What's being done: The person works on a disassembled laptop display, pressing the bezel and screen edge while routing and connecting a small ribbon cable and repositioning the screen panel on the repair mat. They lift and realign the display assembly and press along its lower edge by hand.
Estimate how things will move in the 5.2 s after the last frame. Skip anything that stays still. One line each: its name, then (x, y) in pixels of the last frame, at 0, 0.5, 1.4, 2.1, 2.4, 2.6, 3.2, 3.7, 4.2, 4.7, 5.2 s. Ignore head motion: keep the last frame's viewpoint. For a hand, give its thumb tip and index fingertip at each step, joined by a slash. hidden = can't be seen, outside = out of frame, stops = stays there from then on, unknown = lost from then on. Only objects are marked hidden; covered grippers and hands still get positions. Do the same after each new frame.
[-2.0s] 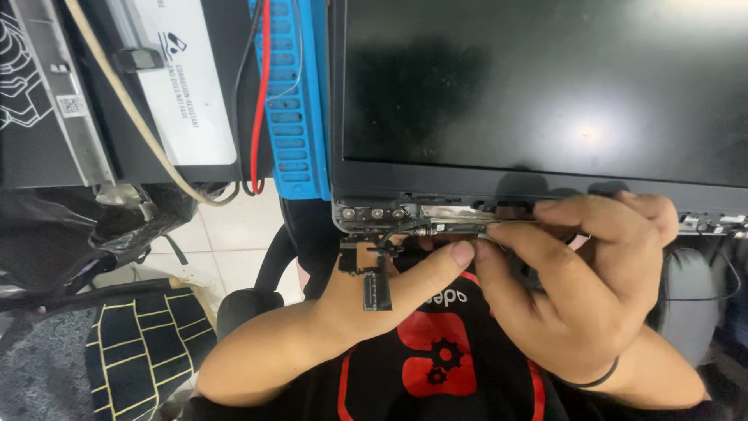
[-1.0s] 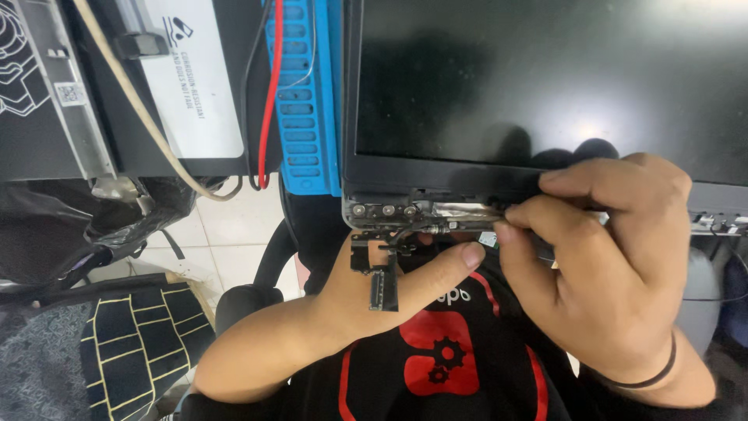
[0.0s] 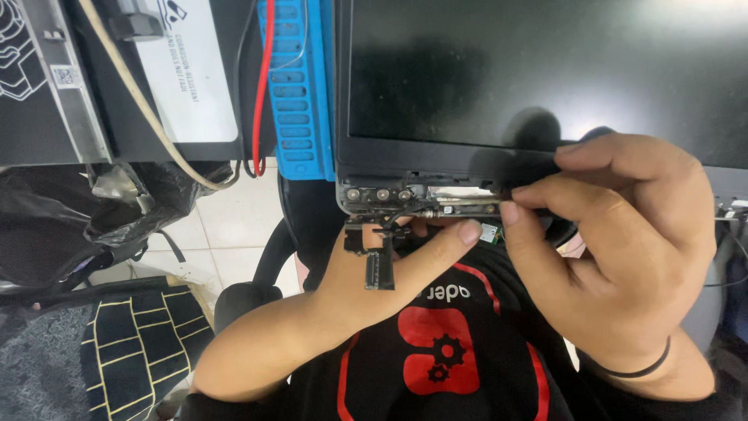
black laptop display panel: (549, 88) (549, 87) (552, 86) (583, 48) (611, 32) (605, 28) (606, 39) (602, 40) (601, 35) (602, 34) (610, 36)
black ribbon cable with connector: (380, 267) (381, 267) (386, 283) (491, 323) (509, 332) (517, 332) (492, 323) (470, 309) (467, 309) (453, 292) (444, 285)
left hand: (472, 239)/(472, 222) (475, 232)/(475, 219) (469, 247)/(479, 225) (471, 260)/(487, 227) (478, 274)/(489, 261) (459, 264)/(477, 233) (475, 255)/(488, 225) (481, 257)/(480, 235) (478, 233)/(495, 218) (500, 218)/(503, 212) (501, 217)/(497, 220)
right hand: (513, 199)/(536, 192) (519, 225)/(534, 214) (510, 237)/(520, 225) (581, 234)/(605, 217) (589, 232)/(646, 206) (584, 233)/(625, 223) (552, 250)/(567, 236) (529, 236)/(546, 216) (520, 229)/(546, 208) (527, 220)/(547, 216) (520, 225)/(544, 211)

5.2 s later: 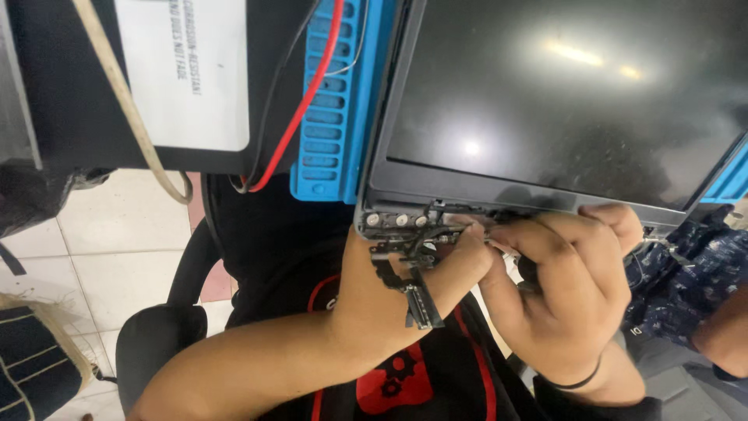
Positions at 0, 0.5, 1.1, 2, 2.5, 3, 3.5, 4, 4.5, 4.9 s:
black laptop display panel: (579, 96) (569, 99) (571, 92) (568, 96) (568, 96) (571, 96) (575, 87) (597, 49) (570, 87) (569, 109)
black ribbon cable with connector: (421, 304) (414, 303) (409, 303) (406, 303) (403, 304) (407, 306) (415, 302) (413, 299) (408, 302) (408, 302)
left hand: (480, 241)/(480, 245) (472, 248)/(473, 252) (467, 255)/(469, 264) (468, 254)/(467, 251) (459, 254)/(462, 243) (458, 258)/(466, 248) (469, 245)/(473, 242) (457, 249)/(456, 248) (462, 254)/(451, 239) (450, 234)/(446, 226)
right hand: (482, 244)/(509, 235) (482, 250)/(500, 237) (481, 245)/(495, 232) (473, 256)/(487, 240) (460, 265)/(482, 239) (459, 260)/(486, 238) (498, 270)/(495, 238) (467, 244)/(441, 231) (527, 228)/(536, 185) (518, 220)/(532, 185)

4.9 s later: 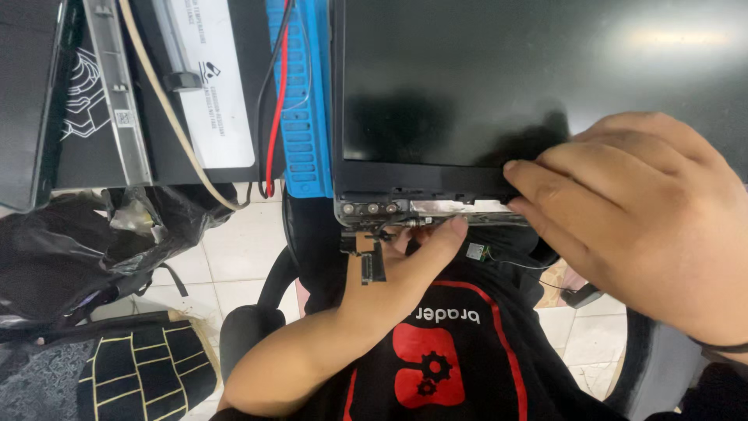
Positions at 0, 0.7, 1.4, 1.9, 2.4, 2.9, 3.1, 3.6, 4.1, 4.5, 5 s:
black laptop display panel: (549, 94) (538, 93) (525, 92) (523, 94) (521, 96) (516, 92) (515, 94) (515, 94) (517, 94) (511, 97) (510, 101)
left hand: (461, 228)/(457, 221) (444, 245)/(440, 230) (368, 278)/(342, 271) (371, 267)/(336, 236) (362, 245)/(335, 191) (350, 244)/(338, 195) (358, 246)/(335, 197) (371, 251)/(340, 204) (376, 246)/(338, 204) (389, 257)/(363, 228) (376, 259)/(373, 231)
right hand: (520, 207)/(518, 169) (529, 204)/(518, 163) (531, 218)/(513, 183) (528, 223)/(507, 186) (525, 225)/(504, 189) (532, 223)/(507, 203) (524, 223)/(500, 188) (530, 236)/(501, 200) (529, 233)/(513, 188) (521, 225)/(486, 196) (525, 236)/(497, 198)

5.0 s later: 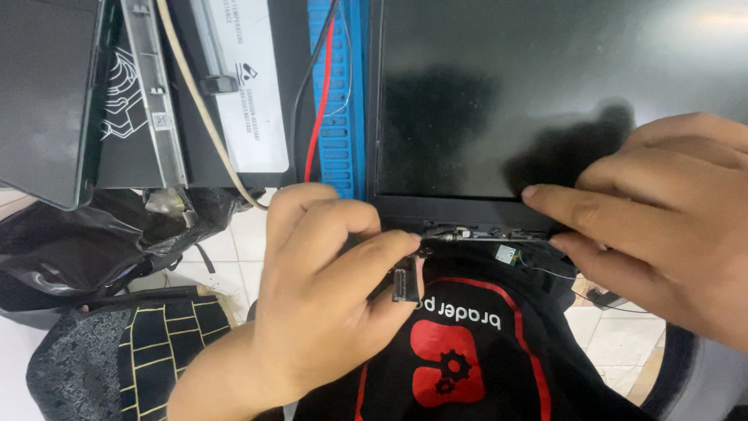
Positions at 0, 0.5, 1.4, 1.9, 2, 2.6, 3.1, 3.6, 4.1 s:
black ribbon cable with connector: (404, 282) (407, 284) (402, 279) (396, 277) (402, 275) (370, 283) (379, 263) (381, 262) (439, 297)
left hand: (408, 266)/(408, 241) (401, 294)/(401, 263) (413, 304)/(407, 293) (411, 292)/(392, 298) (413, 292)/(401, 297) (385, 275)/(364, 279) (399, 270)/(372, 280) (400, 251)/(380, 284) (447, 290)/(445, 324)
right hand: (566, 247)/(538, 206) (559, 246)/(539, 205) (554, 245)/(542, 204) (555, 243)/(541, 199) (555, 243)/(539, 199) (553, 241)/(539, 198) (551, 233)/(537, 189) (554, 232)/(538, 184) (554, 237)/(544, 191)

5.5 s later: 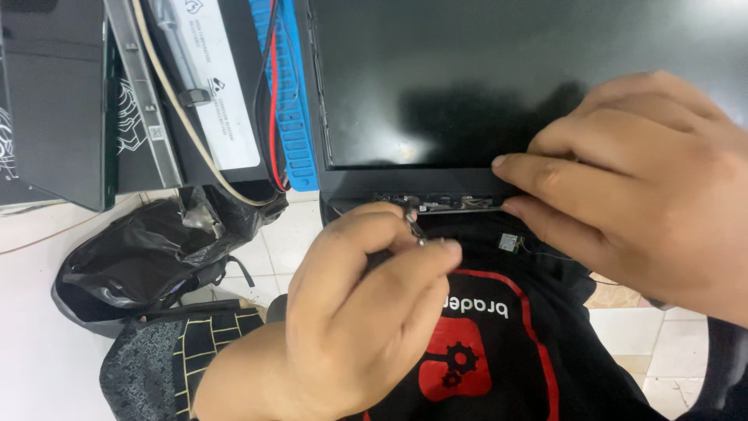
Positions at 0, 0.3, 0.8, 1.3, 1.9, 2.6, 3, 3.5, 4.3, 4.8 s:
black laptop display panel: (532, 80) (534, 81) (541, 80) (540, 81) (541, 80) (542, 77) (542, 79) (550, 78) stops
black ribbon cable with connector: (418, 236) (462, 257) (417, 259) hidden hidden (432, 245) hidden hidden hidden hidden
left hand: (439, 261)/(441, 248) (465, 303)/(460, 304) (450, 285)/(432, 285) (417, 255)/(429, 235) (449, 276)/(449, 267) (459, 260)/(454, 262) (447, 243)/(441, 260) (437, 240)/(441, 252) (435, 232)/(432, 258) (442, 225)/(435, 256)
right hand: (515, 211)/(509, 171) (511, 207)/(506, 171) (506, 204)/(501, 165) (504, 205)/(496, 166) (503, 203)/(496, 166) (505, 201)/(498, 164) (506, 206)/(495, 165) (499, 213)/(492, 169) (492, 207)/(492, 169) (493, 204)/(495, 173)

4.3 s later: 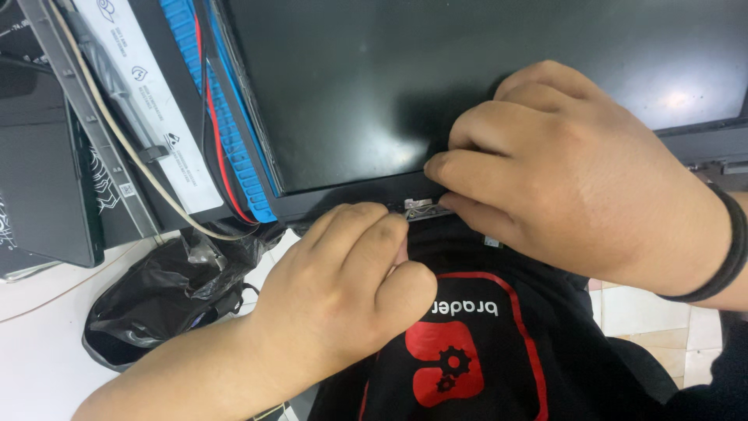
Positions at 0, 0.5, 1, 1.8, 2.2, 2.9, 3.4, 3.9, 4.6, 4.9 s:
black laptop display panel: (485, 76) (487, 76) (490, 74) (454, 88) (461, 90) (470, 88) (479, 76) (490, 76) (472, 82) (483, 75)
black ribbon cable with connector: hidden hidden hidden (354, 267) (375, 262) (613, 255) (660, 304) (502, 342) hidden hidden
left hand: (397, 242)/(390, 270) (402, 235)/(393, 267) (397, 242)/(391, 253) (446, 322)/(433, 291) (438, 250)/(436, 234) (453, 221)/(455, 209) (456, 222)/(459, 208) (460, 244)/(458, 234) (433, 242)/(446, 232) (438, 241)/(453, 234)
right hand: (453, 209)/(444, 173) (455, 206)/(448, 176) (453, 207)/(444, 174) (449, 220)/(429, 201) (403, 249)/(355, 221) (462, 225)/(456, 214) (494, 224)/(500, 222) (501, 231)/(502, 226) (477, 200)/(475, 181) (492, 191)/(471, 165)

